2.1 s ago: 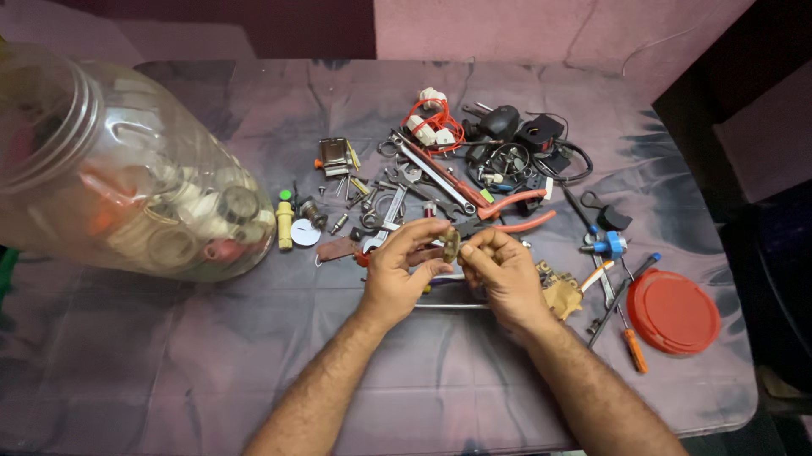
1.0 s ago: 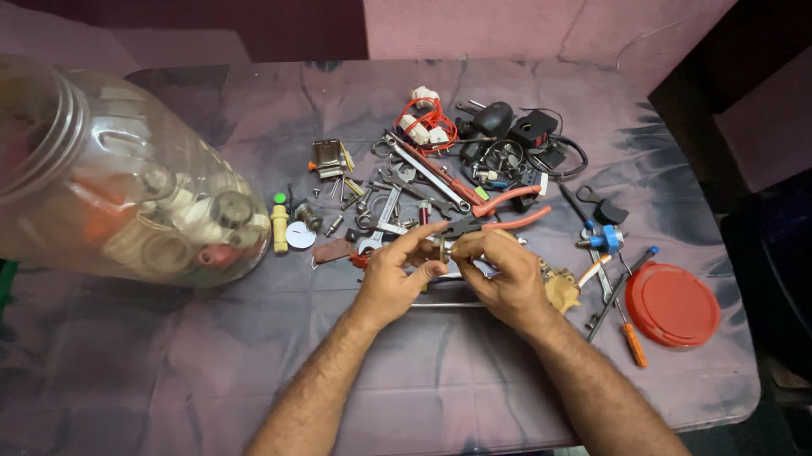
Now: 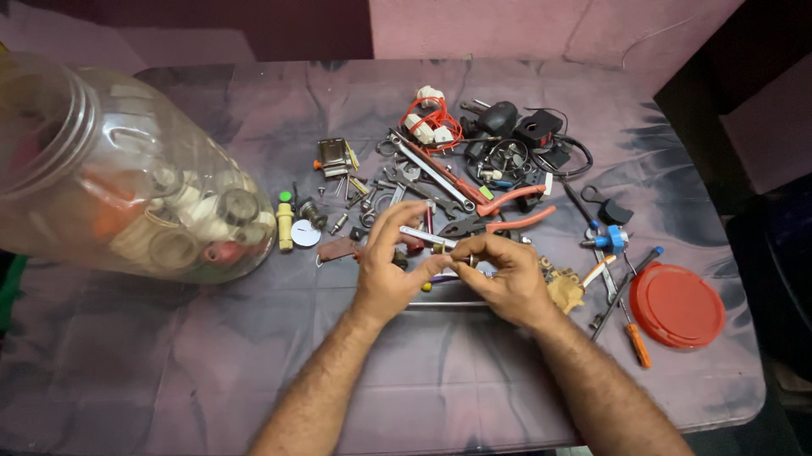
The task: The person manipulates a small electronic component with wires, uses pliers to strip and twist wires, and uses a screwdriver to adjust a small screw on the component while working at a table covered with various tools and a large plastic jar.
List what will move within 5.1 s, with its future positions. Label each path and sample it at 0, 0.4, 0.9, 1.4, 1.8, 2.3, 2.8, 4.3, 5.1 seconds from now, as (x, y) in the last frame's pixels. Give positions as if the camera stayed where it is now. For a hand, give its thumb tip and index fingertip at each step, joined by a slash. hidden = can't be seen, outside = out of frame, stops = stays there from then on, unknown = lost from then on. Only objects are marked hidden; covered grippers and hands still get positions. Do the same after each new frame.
pale yellow plastic tube fitting: (284, 227) (284, 227) (284, 227) (284, 227) (284, 227) (284, 227) (284, 227) (284, 227) (304, 230)
round white disc: (306, 233) (306, 233) (306, 233) (306, 233) (306, 233) (306, 233) (306, 233) (306, 233) (318, 249)
left hand: (448, 259)/(423, 208) (446, 263)/(429, 215) (435, 247)/(418, 207) (440, 258)/(429, 218) (423, 255)/(434, 225) (449, 261)/(431, 208) (449, 258)/(449, 230) (82, 152)/(51, 165) (352, 208)/(310, 185)
right hand: (456, 264)/(458, 254) (461, 263)/(463, 252) (454, 269)/(456, 257) (464, 254)/(467, 244) (460, 253)/(465, 242) (465, 251)/(468, 243) (462, 257)/(463, 245) (437, 268)/(439, 238) (436, 279)/(434, 256)

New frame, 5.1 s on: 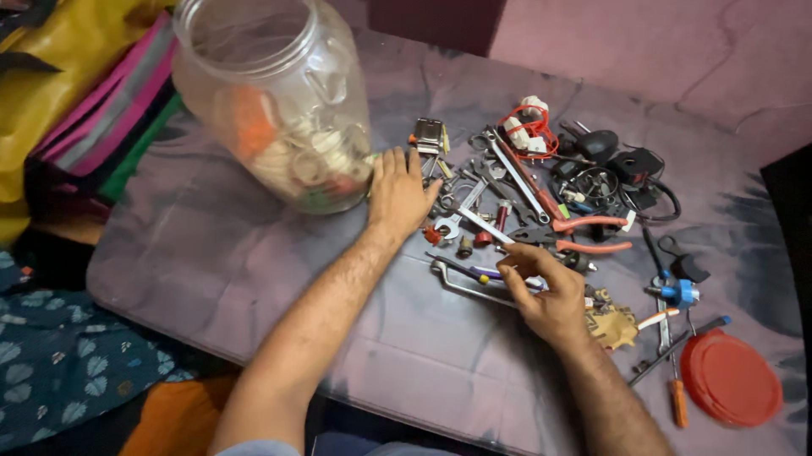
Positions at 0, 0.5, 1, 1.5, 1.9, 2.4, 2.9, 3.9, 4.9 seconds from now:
black box with looped cable: (638, 168) (638, 168) (638, 168) (638, 168) (638, 168) (638, 168) (641, 161) (548, 199) outside
left hand: (441, 183)/(411, 151) (473, 224)/(468, 192) (487, 243)/(467, 204) (485, 238)/(466, 200) (493, 249)/(477, 217) (494, 247)/(485, 218) (500, 240)/(493, 198) (470, 209)/(499, 230) (451, 191)/(446, 169)
right hand: (506, 267)/(512, 245) (501, 269)/(505, 247) (510, 255)/(512, 234) (524, 255)/(521, 237) (531, 251)/(538, 236) (579, 244)/(577, 234) (633, 164)/(664, 133) (596, 196)/(549, 168) outside

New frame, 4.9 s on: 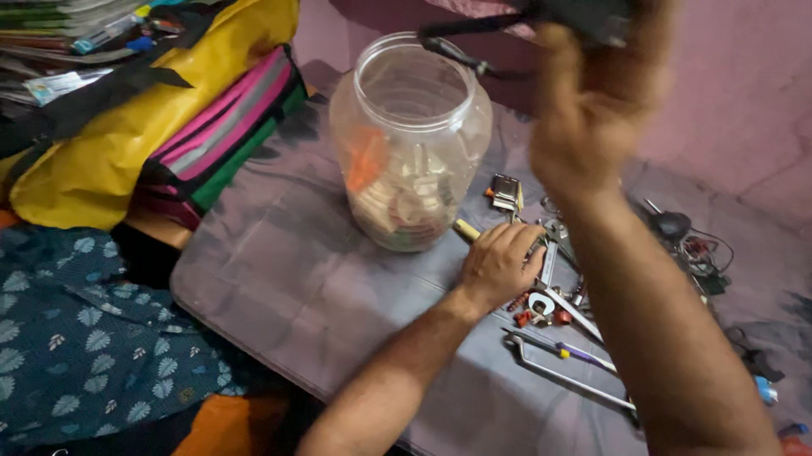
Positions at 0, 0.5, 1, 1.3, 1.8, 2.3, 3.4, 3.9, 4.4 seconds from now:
black indicator lamp with wires: (670, 227) (670, 227) (670, 227) (669, 236) (694, 252) (727, 287) (637, 297) (641, 298) (615, 303)
left hand: (544, 250)/(542, 230) (539, 248)/(537, 229) (550, 259)/(554, 234) (551, 262)/(556, 239) (556, 265)/(562, 245) (586, 305)/(598, 275) (561, 276)/(563, 273) (579, 308)/(581, 317) (596, 320)/(603, 268)
right hand: (548, 23)/outside (514, 98)/(518, 77) (659, 226)/(686, 207) (653, 241)/(688, 220) (669, 268)/(721, 236) (691, 299)/(783, 273) (661, 305)/(645, 285) (669, 308)/(669, 270) (603, 330)/(632, 271)

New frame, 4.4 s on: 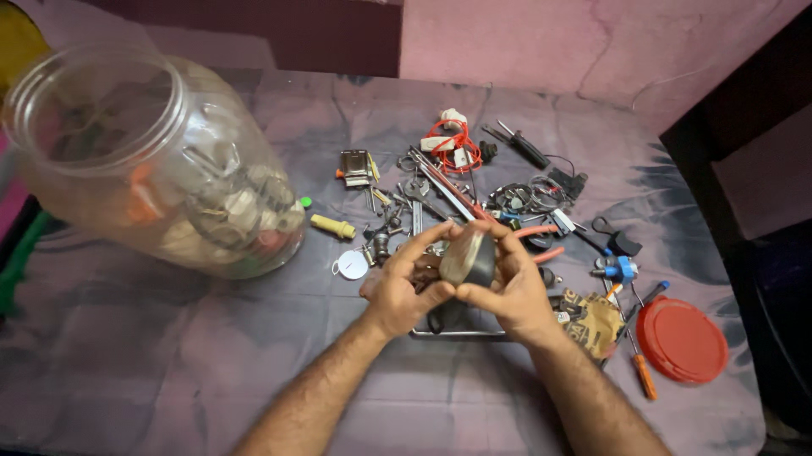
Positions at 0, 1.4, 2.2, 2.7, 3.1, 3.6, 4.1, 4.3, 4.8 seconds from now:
black indicator lamp with wires: (467, 258) (444, 266) (452, 262) (439, 266) (436, 268) (434, 268) (436, 270) (429, 271) (421, 267)
red-handled pliers: (534, 246) (534, 246) (534, 246) (501, 251) (495, 247) (533, 217) (527, 258) (508, 266) (482, 271)
left hand: (451, 286)/(447, 227) (423, 240)/(422, 235) (420, 237)/(413, 235) (412, 238)/(414, 238) (415, 242)/(415, 240) (416, 244)/(416, 244) (423, 245)/(422, 239) (418, 241)/(417, 234) (417, 240)/(414, 234)
right hand: (462, 292)/(477, 217) (435, 291)/(453, 232) (470, 264)/(471, 226) (500, 265)/(493, 243) (492, 267)/(497, 245) (523, 231)/(536, 220) (525, 240)/(497, 222) (524, 262)/(467, 235) (494, 269)/(471, 267)

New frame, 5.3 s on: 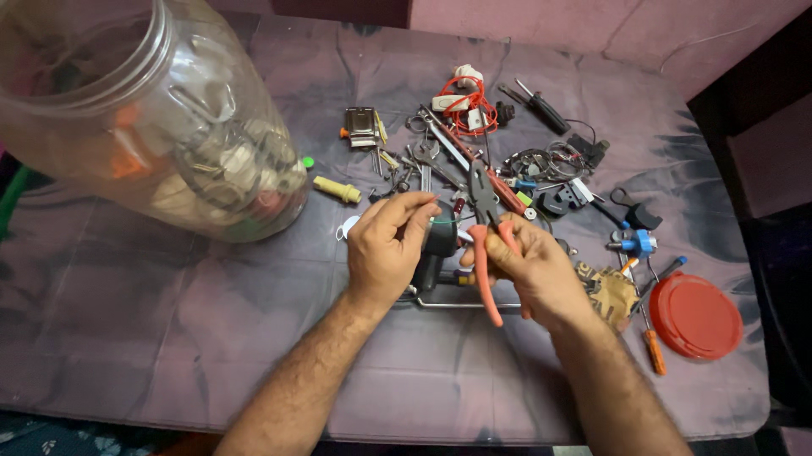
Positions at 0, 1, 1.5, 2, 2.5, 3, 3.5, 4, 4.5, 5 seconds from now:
black indicator lamp with wires: (438, 236) (425, 256) (427, 260) (437, 246) (447, 248) (448, 247) (446, 236) (450, 233) (432, 238) (429, 247)
red-handled pliers: (494, 234) (465, 238) (467, 242) (471, 239) (478, 244) (481, 244) (611, 213) (545, 210) (527, 220) (531, 210)
left hand: (430, 205)/(428, 197) (429, 206)/(426, 199) (431, 214)/(426, 209) (431, 215)/(427, 210) (447, 223)/(441, 217) (446, 224)/(442, 216) (444, 217)/(428, 202) (456, 230)/(430, 209) (469, 246)/(462, 229) (454, 231)/(449, 219)
right hand: (488, 236)/(488, 240) (474, 259)/(434, 243) (460, 276)/(441, 242) (458, 270)/(478, 249) (461, 256)/(471, 243) (462, 253)/(483, 258) (645, 185)/(631, 180) (513, 221)/(508, 212) (487, 233)/(484, 239) (521, 212)/(494, 212)

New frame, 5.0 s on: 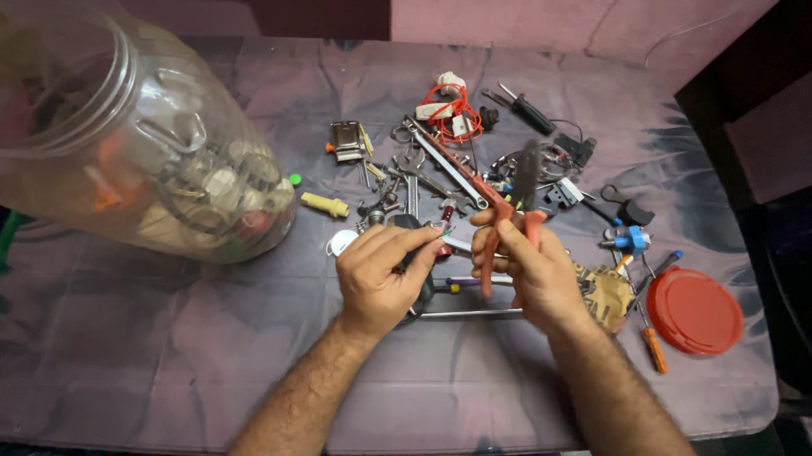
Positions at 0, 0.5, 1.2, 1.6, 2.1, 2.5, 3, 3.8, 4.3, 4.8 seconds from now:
black indicator lamp with wires: (415, 260) (412, 266) (412, 266) (415, 268) stops
red-handled pliers: (518, 215) (471, 245) (468, 250) (467, 253) (469, 254) (474, 257) (469, 250) (462, 250) (469, 255) (460, 251)
left hand: (440, 242)/(434, 231) (432, 234)/(430, 222) (429, 233)/(424, 226) (428, 236)/(423, 229) (430, 237)/(425, 230) (439, 244)/(432, 237) (432, 236)/(427, 230) (429, 234)/(422, 231) (435, 237)/(427, 236) (427, 234)/(417, 229)
right hand: (508, 218)/(481, 219) (462, 264)/(447, 264) (459, 261)/(465, 254) (451, 267)/(446, 253) (452, 270)/(473, 262) (456, 264)/(467, 258) (456, 265)/(449, 260) (462, 254)/(450, 224) (459, 259)/(458, 250) (459, 255)/(452, 211)

